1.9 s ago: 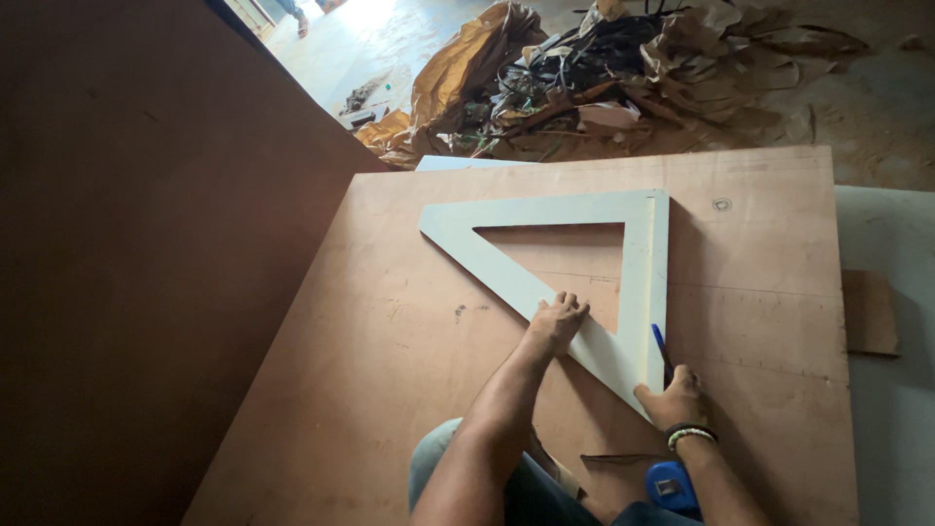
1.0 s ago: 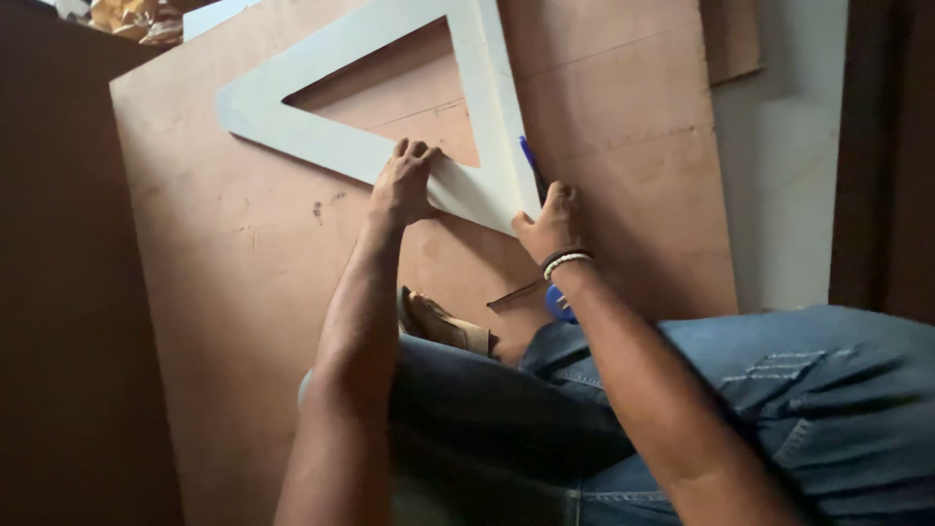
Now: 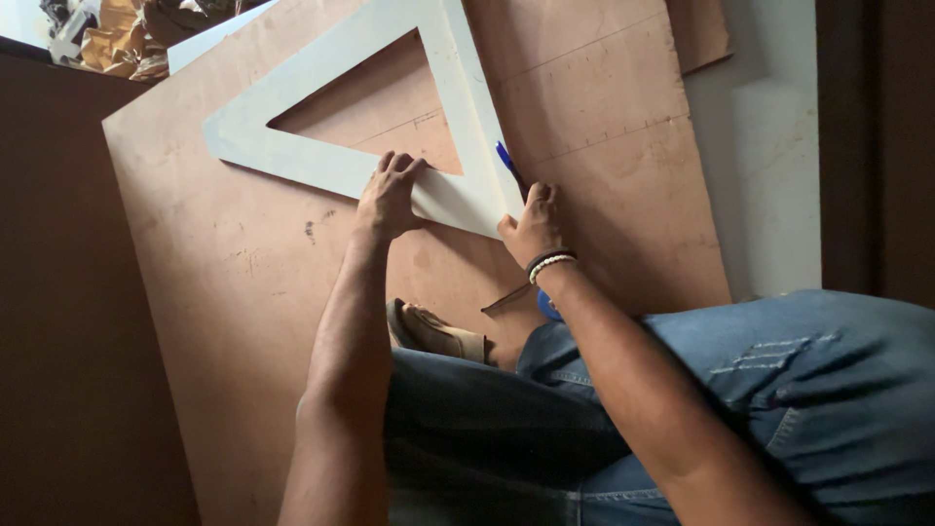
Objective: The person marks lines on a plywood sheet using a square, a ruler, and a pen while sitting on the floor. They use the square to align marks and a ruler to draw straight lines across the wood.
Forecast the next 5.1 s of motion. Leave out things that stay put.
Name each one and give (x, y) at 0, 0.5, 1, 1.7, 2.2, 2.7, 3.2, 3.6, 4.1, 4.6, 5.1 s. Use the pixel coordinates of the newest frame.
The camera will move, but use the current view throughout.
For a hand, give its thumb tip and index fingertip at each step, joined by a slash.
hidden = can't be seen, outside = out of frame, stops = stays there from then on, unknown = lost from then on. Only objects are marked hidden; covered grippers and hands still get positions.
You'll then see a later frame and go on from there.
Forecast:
white triangular set square: (333, 167) (334, 167) (333, 166) (333, 159) (332, 159) (332, 157) (330, 156) (332, 157) (329, 157) (342, 148) (372, 168)
blue-capped pen: (517, 175) (517, 175) (516, 176) (516, 177) (516, 175) (516, 177) (515, 177) (516, 176) (516, 173) (532, 149) (543, 155)
left hand: (423, 220)/(426, 168) (417, 223)/(426, 167) (418, 223)/(425, 161) (417, 220)/(425, 158) (416, 218)/(425, 162) (416, 216)/(426, 160) (414, 217)/(424, 158) (415, 217)/(425, 159) (414, 217)/(425, 157) (436, 207)/(426, 141) (508, 186)/(473, 162)
right hand: (507, 214)/(534, 191) (506, 216)/(532, 193) (505, 216)/(531, 194) (504, 218)/(532, 193) (505, 217)/(538, 185) (504, 218)/(531, 197) (503, 219)/(532, 192) (504, 218)/(530, 197) (504, 215)/(531, 193) (520, 198)/(545, 162) (524, 206)/(560, 172)

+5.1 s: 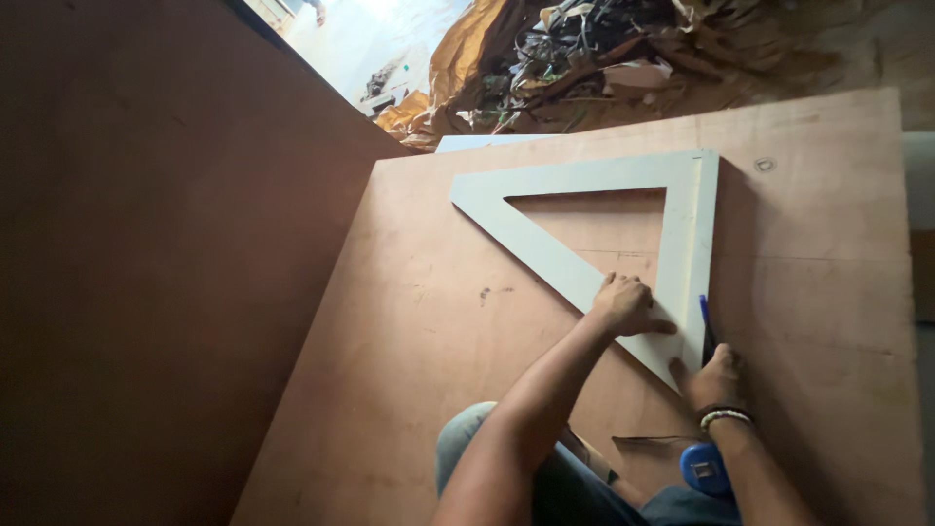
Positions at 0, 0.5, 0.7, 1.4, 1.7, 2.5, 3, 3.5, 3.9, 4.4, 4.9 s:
blue-capped pen: (709, 332) (716, 330) (716, 329) (723, 330) (727, 333) (802, 336) (796, 274) (760, 289) (745, 312) (738, 331) (750, 304)
left hand: (677, 337)/(646, 305) (680, 348)/(651, 303) (678, 346)/(649, 302) (681, 343)/(652, 306) (682, 347)/(653, 307) (688, 336)/(650, 301) (678, 346)/(640, 314) (668, 352)/(632, 330) (671, 356)/(635, 333) (673, 354)/(637, 330) (676, 362)/(640, 337)
right hand: (671, 364)/(716, 353) (678, 360)/(721, 352) (678, 361)/(723, 351) (682, 359)/(731, 351) (696, 344)/(737, 350) (776, 312)/(775, 316) (787, 264)/(784, 265) (754, 290)/(750, 276) (736, 319)/(732, 304) (731, 328)/(731, 338) (741, 302)/(737, 287)

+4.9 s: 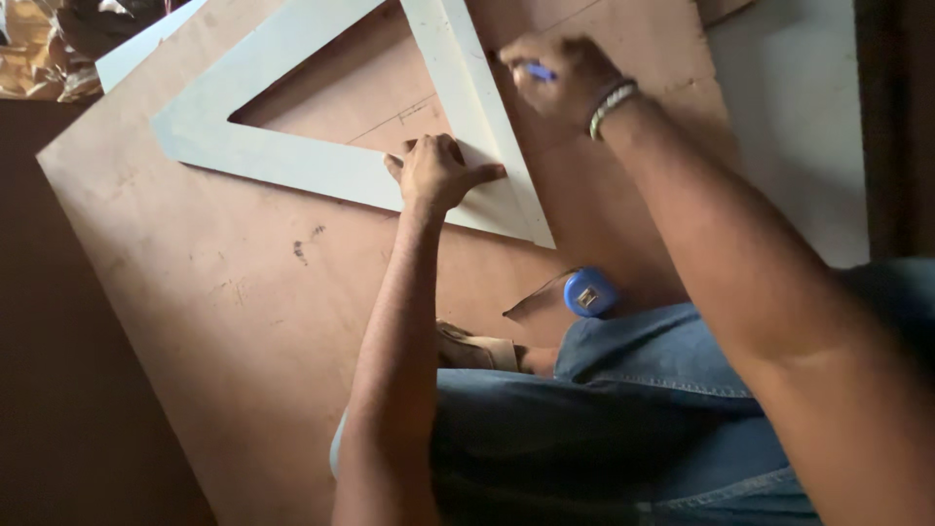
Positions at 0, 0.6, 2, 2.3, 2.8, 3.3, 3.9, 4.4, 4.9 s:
white triangular set square: (335, 169) (341, 175) (363, 163) (361, 161) (357, 162) (355, 156) stops
blue-capped pen: (527, 67) (627, 89) (637, 68) (631, 68) (558, 151) (556, 140) (560, 148) (595, 103) (564, 146)
left hand: (503, 176)/(461, 173) (480, 136)/(455, 154) (489, 125)/(476, 131) (489, 124)/(478, 130) (483, 130)/(471, 131) (457, 209)/(460, 128) (446, 199)/(467, 144) (453, 193)/(469, 149) (449, 197)/(466, 152)
right hand: (517, 72)/(506, 57) (617, 67)/(608, 98) (629, 47)/(620, 82) (622, 52)/(614, 82) (535, 176)/(557, 160) (547, 176)/(558, 140) (552, 189)/(561, 156) (572, 118)/(578, 122) (550, 182)/(560, 160)

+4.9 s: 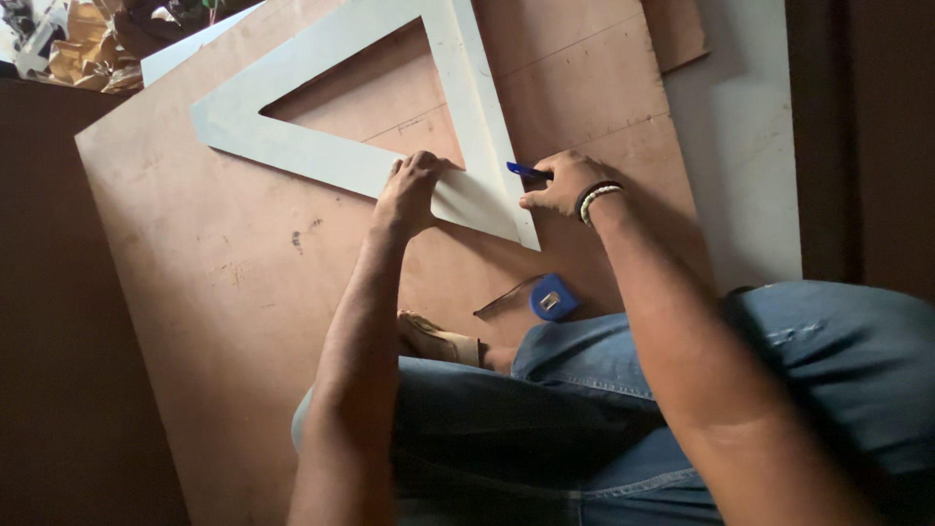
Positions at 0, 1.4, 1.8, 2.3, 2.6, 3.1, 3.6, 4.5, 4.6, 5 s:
white triangular set square: (346, 164) (354, 164) (352, 162) (352, 162) (354, 161) (358, 164) (366, 159) stops
blue-capped pen: (541, 174) (543, 122) (537, 118) (541, 115) (575, 129) (567, 169) (559, 169) stops
left hand: (435, 207)/(453, 169) (525, 204)/(473, 113) (524, 203)/(473, 114) (523, 203)/(472, 111) (520, 190)/(456, 108) (479, 132)/(469, 144) (485, 131)/(471, 134) stops
right hand: (523, 205)/(537, 185) (528, 113)/(532, 120) (527, 117)/(538, 126) (534, 117)/(527, 103) (565, 124)/(567, 146) (552, 176)/(561, 189) (534, 198)/(554, 189) (542, 190)/(558, 177) (545, 191)/(559, 172) (538, 194)/(553, 175)

